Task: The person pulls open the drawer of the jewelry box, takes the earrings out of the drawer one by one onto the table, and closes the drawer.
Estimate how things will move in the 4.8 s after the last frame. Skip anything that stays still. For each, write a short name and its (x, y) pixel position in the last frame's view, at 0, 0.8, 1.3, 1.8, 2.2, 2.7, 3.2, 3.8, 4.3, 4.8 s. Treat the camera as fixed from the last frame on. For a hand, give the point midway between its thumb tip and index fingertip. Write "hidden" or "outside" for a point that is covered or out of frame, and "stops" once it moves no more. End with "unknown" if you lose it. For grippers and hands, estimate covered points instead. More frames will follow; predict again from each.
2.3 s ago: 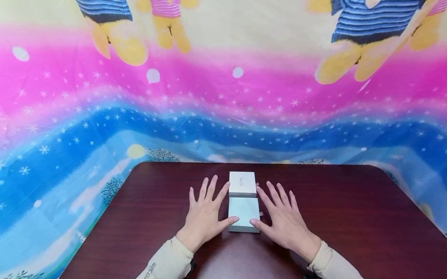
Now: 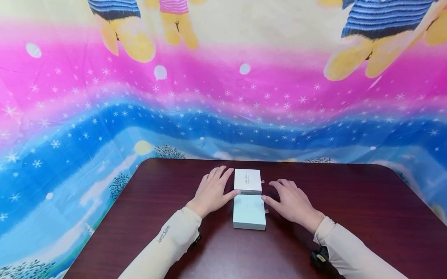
left hand: (238, 180) (238, 176) (242, 172) (247, 173) (246, 175) (245, 177) (245, 179) stops
right hand: (269, 191) (268, 187) (267, 184) (266, 183) stops

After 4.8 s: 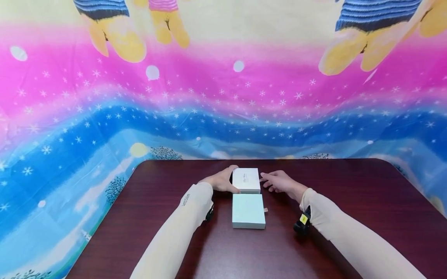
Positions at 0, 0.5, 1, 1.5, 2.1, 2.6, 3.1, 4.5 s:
right hand: (263, 178) (264, 180) (264, 181) (263, 182) (265, 183) (266, 183) (268, 183) (273, 183)

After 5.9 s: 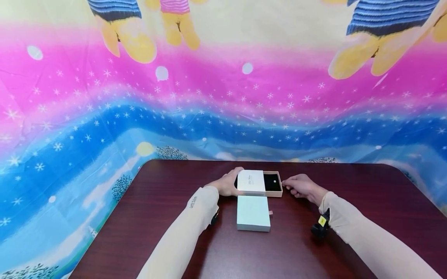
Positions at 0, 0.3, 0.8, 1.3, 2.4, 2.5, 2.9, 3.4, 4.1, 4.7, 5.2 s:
right hand: (285, 185) (286, 186) (289, 186) (292, 186) (293, 184) (293, 182) (295, 180) (295, 169) (288, 164) (281, 171) (277, 173)

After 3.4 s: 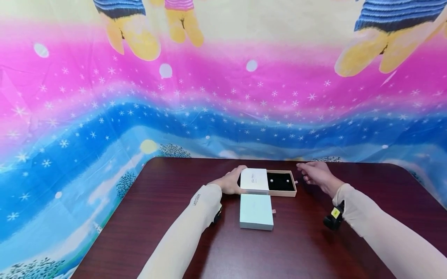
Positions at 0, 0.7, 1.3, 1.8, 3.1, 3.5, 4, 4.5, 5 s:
right hand: (299, 168) (292, 163) (285, 170) (281, 171) (274, 181) stops

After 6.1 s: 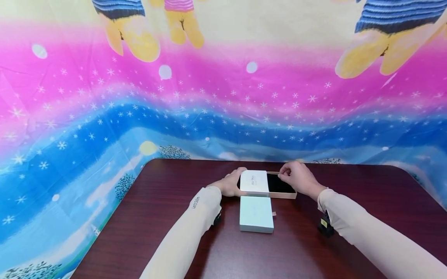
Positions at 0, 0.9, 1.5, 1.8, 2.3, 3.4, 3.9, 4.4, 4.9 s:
small pearl stud earring: (279, 175) (288, 172) (294, 172) (298, 171) (303, 173) (309, 179) (310, 180) stops
right hand: (282, 177) (292, 173) (298, 172) (302, 173) (306, 174) (313, 180) (314, 181) (315, 182) (317, 184)

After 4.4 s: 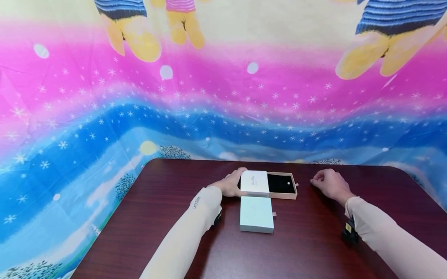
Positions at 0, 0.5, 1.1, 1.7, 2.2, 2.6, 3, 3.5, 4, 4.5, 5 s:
right hand: (315, 183) (317, 184) (317, 185) (317, 184) (318, 183) (318, 181) (313, 179) (306, 178) (298, 180) (295, 181) (292, 183)

